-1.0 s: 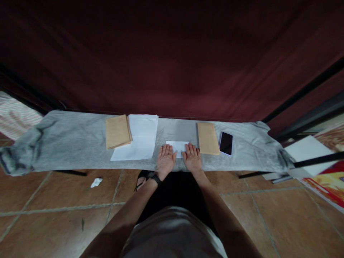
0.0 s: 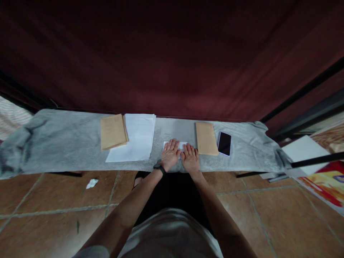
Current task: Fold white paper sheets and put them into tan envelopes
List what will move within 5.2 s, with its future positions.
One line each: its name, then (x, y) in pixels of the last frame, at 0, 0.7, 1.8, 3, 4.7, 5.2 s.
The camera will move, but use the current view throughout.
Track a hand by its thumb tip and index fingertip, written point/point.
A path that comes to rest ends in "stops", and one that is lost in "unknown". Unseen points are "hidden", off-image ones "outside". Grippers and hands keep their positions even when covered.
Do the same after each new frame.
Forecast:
tan envelope: (113, 131) (113, 131) (113, 131) (113, 131) (151, 153) (154, 157)
left hand: (180, 151)/(178, 142) (174, 151)/(170, 143) (171, 162)/(172, 153) (160, 167)/(161, 156) (161, 166)/(156, 165) unknown
right hand: (183, 154)/(184, 146) (183, 154)/(184, 145) (176, 157)/(176, 148) (178, 164)/(179, 154) (170, 159)/(166, 157) (173, 163)/(171, 163)

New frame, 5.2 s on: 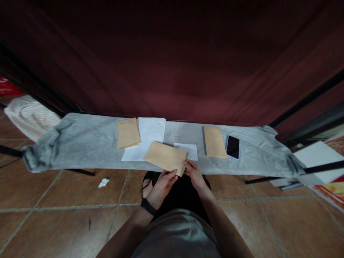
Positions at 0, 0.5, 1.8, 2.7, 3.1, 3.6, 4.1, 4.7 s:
folded white paper: (189, 150) (189, 150) (189, 150) (189, 150) (189, 150) (185, 150) (192, 154) (192, 167)
tan envelope: (166, 157) (169, 160) (179, 182) (177, 182) (170, 172) (163, 170) (161, 170) (167, 172)

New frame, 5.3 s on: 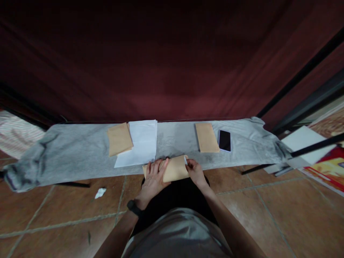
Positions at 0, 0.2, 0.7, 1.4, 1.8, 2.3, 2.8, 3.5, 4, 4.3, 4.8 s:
tan envelope: (168, 169) (168, 167) (175, 147) (178, 143) stops
left hand: (168, 180)/(167, 160) (168, 177)/(169, 158) (174, 162)/(171, 158) (177, 155)/(177, 150) (173, 153)/(174, 146) (173, 154)/(173, 145) (179, 153)/(181, 149) (184, 141)/(186, 135) (183, 161)/(183, 152) (175, 161)/(179, 156) (175, 161)/(178, 157)
right hand: (185, 166)/(183, 166) (186, 164)/(188, 155) (188, 159)/(189, 157) (186, 157)/(188, 158) (187, 157)/(189, 159) (184, 158)/(181, 153) (184, 157)/(182, 153) (185, 156)/(181, 153) (185, 157)/(183, 156) (184, 158)/(183, 156) (178, 164)/(176, 157)

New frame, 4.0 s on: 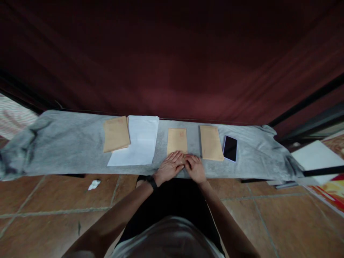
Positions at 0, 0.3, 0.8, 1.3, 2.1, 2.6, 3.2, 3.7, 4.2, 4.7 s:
left hand: (183, 167)/(184, 156) (174, 166)/(179, 161) (173, 166)/(178, 161) (173, 171)/(174, 161) (170, 168)/(171, 159) (169, 160)/(168, 149) (179, 166)/(186, 158) (176, 169)/(181, 160) (181, 170)/(182, 158) (187, 148)/(189, 141)
right hand: (186, 162)/(183, 161) (184, 164)/(183, 161) (176, 170)/(175, 161) (186, 171)/(185, 162) (182, 169)/(182, 161) (178, 166)/(180, 160) (182, 158)/(178, 161) (184, 168)/(182, 161) (183, 172)/(182, 162) (181, 171)/(182, 161)

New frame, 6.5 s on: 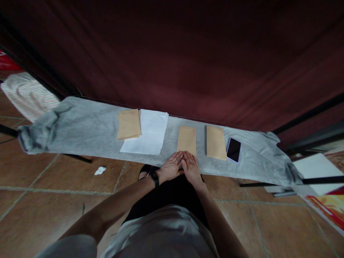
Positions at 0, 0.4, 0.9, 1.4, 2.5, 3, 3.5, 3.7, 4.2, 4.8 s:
tan envelope: (187, 141) (187, 142) (187, 142) (187, 142) (188, 139) (215, 140) (216, 141) stops
left hand: (185, 172)/(186, 157) (185, 173)/(187, 158) (183, 173)/(185, 158) (181, 171)/(183, 158) (181, 169)/(183, 156) (180, 169)/(184, 157) (180, 169)/(183, 158) (179, 168)/(183, 158) (172, 161)/(172, 150) (154, 151)/(156, 147)
right hand: (184, 162)/(184, 153) (187, 166)/(188, 156) (194, 168)/(195, 158) (186, 165)/(186, 156) (197, 152)/(199, 153) (227, 151)/(229, 152) (228, 154)/(227, 154) (227, 155)/(227, 154) (204, 159)/(203, 154) (200, 162)/(198, 155)

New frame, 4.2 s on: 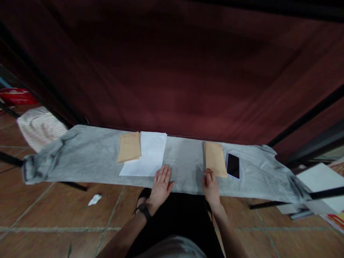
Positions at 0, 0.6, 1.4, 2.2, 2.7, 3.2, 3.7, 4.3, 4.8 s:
white paper sheet: (148, 154) (148, 153) (181, 168) (182, 160) stops
left hand: (172, 182)/(172, 170) (154, 173)/(156, 168) (184, 189)/(183, 177) (183, 184)/(185, 175) (180, 179)/(180, 169) (184, 185)/(181, 170) (185, 185)/(181, 170) (184, 185)/(181, 170) (185, 182)/(180, 171)
right hand: (205, 178)/(203, 172) (201, 181)/(198, 174) (196, 177)/(195, 170) (192, 173)/(191, 166) (187, 180)/(187, 171) (188, 180)/(188, 171) stops

